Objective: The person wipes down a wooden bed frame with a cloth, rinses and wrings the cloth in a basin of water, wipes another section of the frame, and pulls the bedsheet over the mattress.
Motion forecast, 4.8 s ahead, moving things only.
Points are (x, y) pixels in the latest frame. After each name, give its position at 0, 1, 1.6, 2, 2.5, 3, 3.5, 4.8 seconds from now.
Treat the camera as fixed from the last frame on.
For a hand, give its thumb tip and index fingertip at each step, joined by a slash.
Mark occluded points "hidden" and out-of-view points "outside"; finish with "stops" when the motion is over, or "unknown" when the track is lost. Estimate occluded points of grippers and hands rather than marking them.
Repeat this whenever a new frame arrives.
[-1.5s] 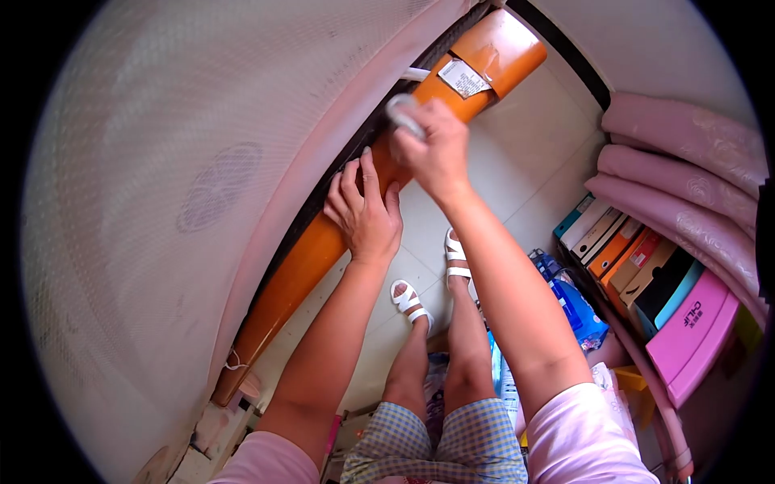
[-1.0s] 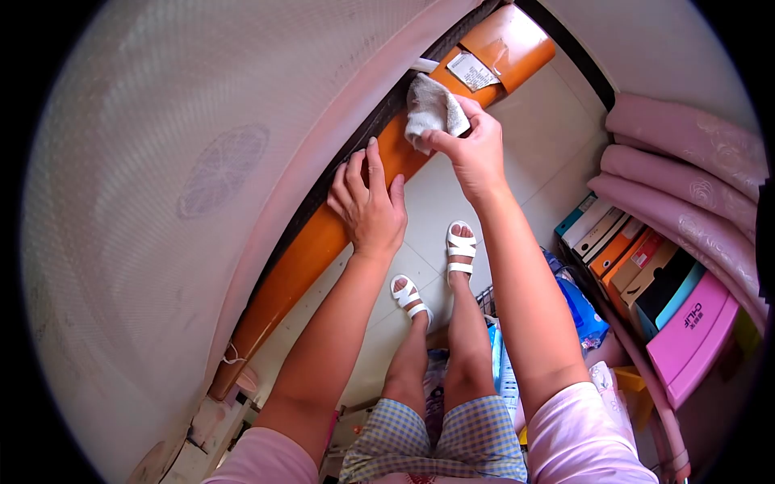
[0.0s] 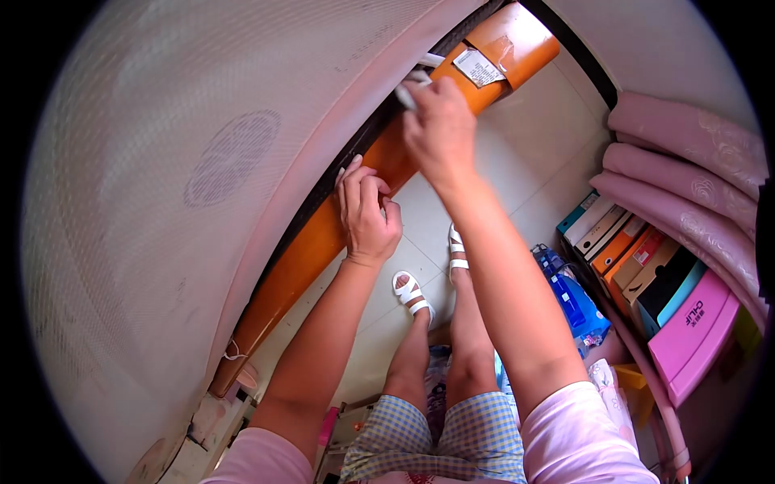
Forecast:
small grey-white cloth: (413, 90) (386, 130) (341, 170) (364, 163) (439, 125) (496, 169) (548, 149) (507, 7)
left hand: (382, 194)/(382, 188) (340, 244)/(350, 237) (310, 265)/(298, 234) (320, 247)/(315, 204) (383, 295)/(395, 282) (439, 136)/(450, 91) (466, 93)/(467, 42) (464, 46)/(464, 66)
right hand: (413, 111)/(406, 92) (396, 149)/(383, 138) (343, 169)/(335, 157) (368, 169)/(365, 154) (452, 145)/(446, 121) (496, 161)/(497, 156) (553, 143)/(557, 129) (512, 10)/outside

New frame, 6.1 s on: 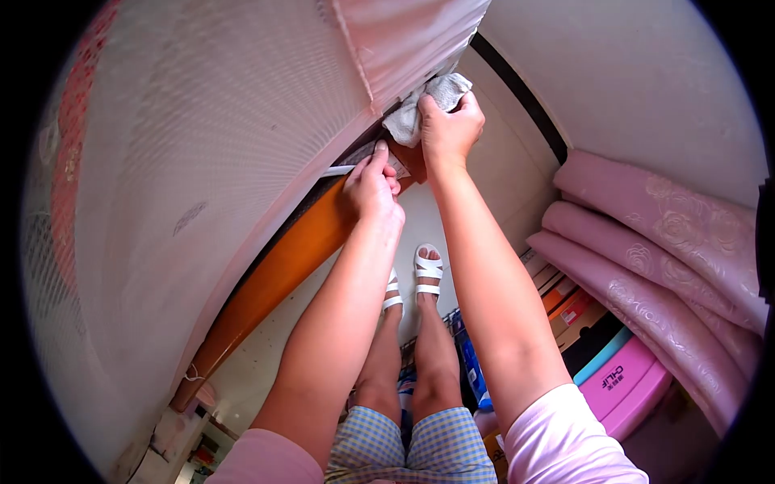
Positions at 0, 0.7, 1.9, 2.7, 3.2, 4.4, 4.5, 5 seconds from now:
small grey-white cloth: (424, 106) (418, 118) (388, 140) (396, 137) (400, 147) (374, 154) (355, 168) (356, 182)
left hand: (383, 140)/(381, 157) (383, 148)/(384, 151) (357, 159)/(352, 180) (352, 160)/(354, 180) (346, 214)/(346, 192) (347, 221)/(338, 184) (343, 223)/(335, 188) (337, 231)/(338, 191)
right hand: (424, 92)/(441, 94) (415, 106)/(426, 100) (386, 124)/(397, 127) (386, 124)/(397, 130) (389, 159)/(399, 154) (376, 135)/(388, 133) (356, 159)/(372, 153) (352, 187)/(367, 180)

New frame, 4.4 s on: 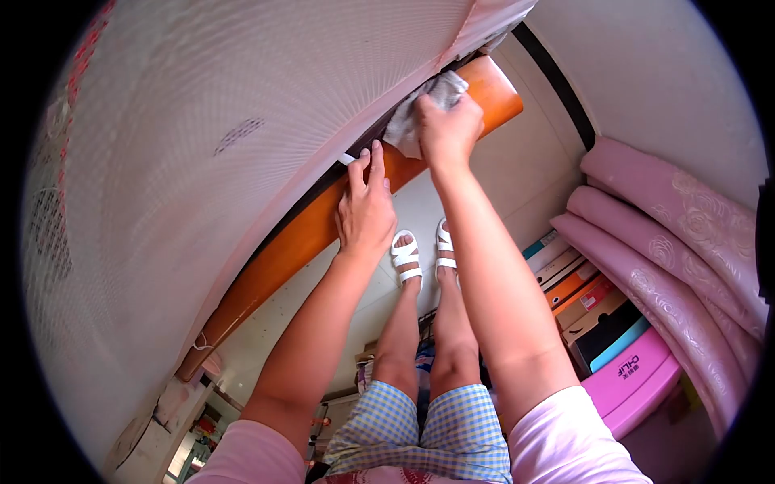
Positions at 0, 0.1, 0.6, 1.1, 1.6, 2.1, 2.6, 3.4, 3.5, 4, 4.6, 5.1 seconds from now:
small grey-white cloth: (419, 114) (397, 128) (397, 141) (384, 142) (415, 141) (444, 123) (378, 143) (423, 126) (403, 128) (373, 188) (486, 85) (389, 238)
left hand: (386, 182)/(379, 141) (381, 183)/(375, 146) (373, 191)/(377, 150) (367, 194)/(375, 152) (362, 194)/(371, 161) (362, 187)/(374, 156) (361, 188)/(375, 158) (363, 183)/(376, 163) (364, 184)/(375, 163) (354, 204)/(369, 194) (410, 186)/(432, 159) (370, 253)/(367, 239)
right hand: (423, 94)/(434, 94) (399, 117)/(415, 113) (394, 146)/(408, 140) (396, 147)/(397, 139) (420, 128)/(409, 116) (459, 117)/(451, 109) (403, 139)/(390, 129) (440, 129)/(428, 113) (421, 141)/(411, 122) (365, 213)/(363, 208) (470, 110)/(467, 83) (392, 230)/(380, 210)

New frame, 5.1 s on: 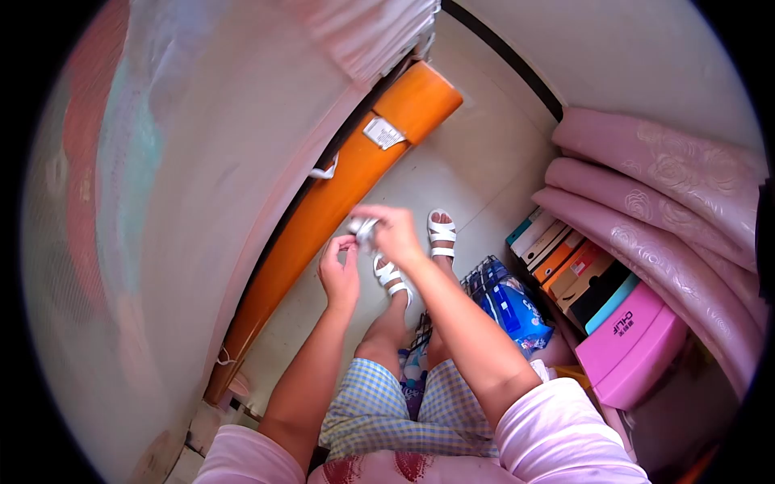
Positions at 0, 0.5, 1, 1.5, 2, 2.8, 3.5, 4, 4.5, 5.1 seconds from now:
small grey-white cloth: (363, 230) (337, 290) (267, 407) (244, 458) (236, 462) (216, 437) (228, 384) (236, 371) stops
left hand: (352, 246)/(348, 234) (314, 308)/(297, 281) (281, 418)/(270, 412) (258, 465)/(258, 461) (242, 469)/(241, 466) (218, 442)/(218, 440) (227, 388)/(225, 385) (234, 373)/(232, 369) stops
right hand: (365, 223)/(352, 208) (340, 289)/(337, 282) (271, 417)/(271, 404) (238, 459)/(238, 456) (229, 458)/(229, 454) (214, 436)/(214, 432) (227, 383)/(228, 381) (236, 369)/(234, 366) (231, 371)/(233, 368) (230, 381)/(232, 378)

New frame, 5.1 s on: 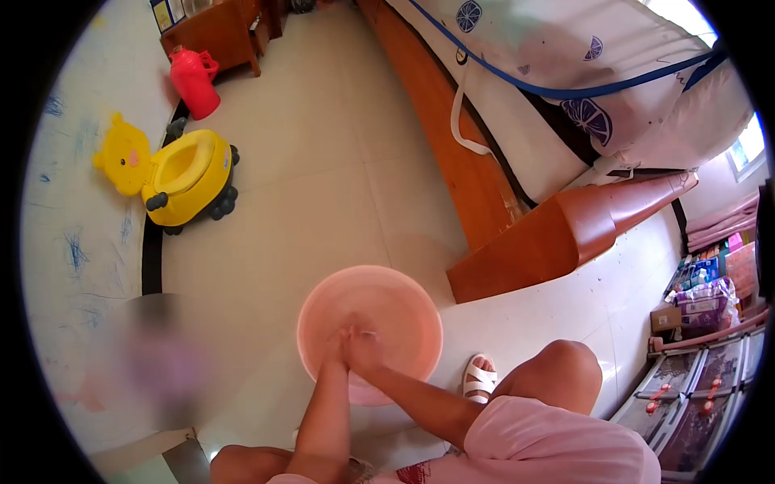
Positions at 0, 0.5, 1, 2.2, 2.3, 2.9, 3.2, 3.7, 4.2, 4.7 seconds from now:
left hand: (349, 321)/(360, 318) (354, 328)/(357, 326) (359, 325)/(358, 325) (354, 318)/(362, 320) (365, 325)/(367, 328) (358, 326)/(359, 326) (353, 335)/(347, 334) (347, 336)/(342, 329) (350, 338)/(348, 333) (354, 347)/(352, 328)
right hand: (343, 333)/(353, 331) (361, 324)/(368, 320) (370, 320)/(375, 314) (353, 323)/(358, 320) (373, 315)/(378, 312) (359, 324)/(364, 321) (377, 325)/(381, 319) (373, 339)/(376, 334) (363, 341)/(364, 338) (383, 333)/(387, 326)

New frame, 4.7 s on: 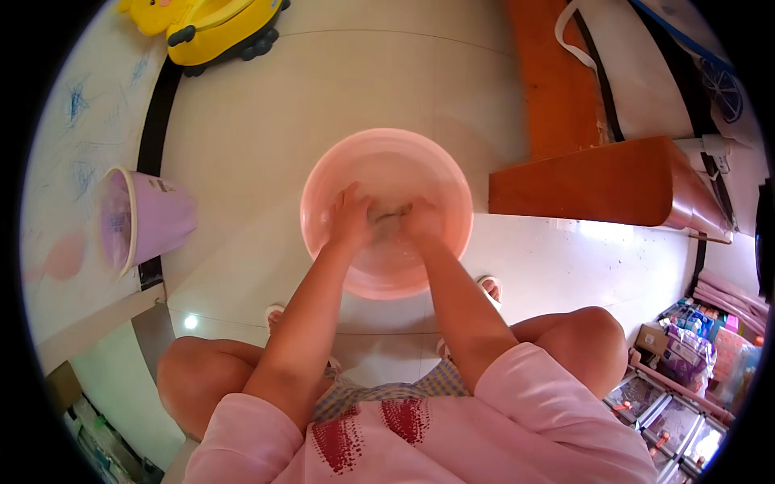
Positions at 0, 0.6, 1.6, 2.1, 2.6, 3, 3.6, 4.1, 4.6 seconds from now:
small grey-white cloth: (386, 219) (401, 203) hidden hidden (420, 172) (410, 156) (419, 182) (389, 200) (362, 197)
pink plastic basin: (386, 213) (386, 213) (386, 213) (386, 213) (386, 213) (386, 212) (387, 240) (384, 248) (373, 256)
left hand: (366, 223)/(370, 200) (395, 201)/(391, 200) (425, 199)/(401, 183) (421, 205)/(387, 189) (350, 182)/(348, 171) (347, 170)/(357, 132) (362, 187)/(372, 156) (351, 199)/(358, 171) (338, 207)/(345, 181)
right hand: (402, 217)/(409, 211) (393, 172)/(379, 182) (365, 169)/(355, 177) (361, 178)/(353, 177) (408, 180)/(413, 163) (411, 166)/(417, 133) (419, 198)/(426, 167) (392, 201)/(400, 188) (368, 197)/(358, 184)

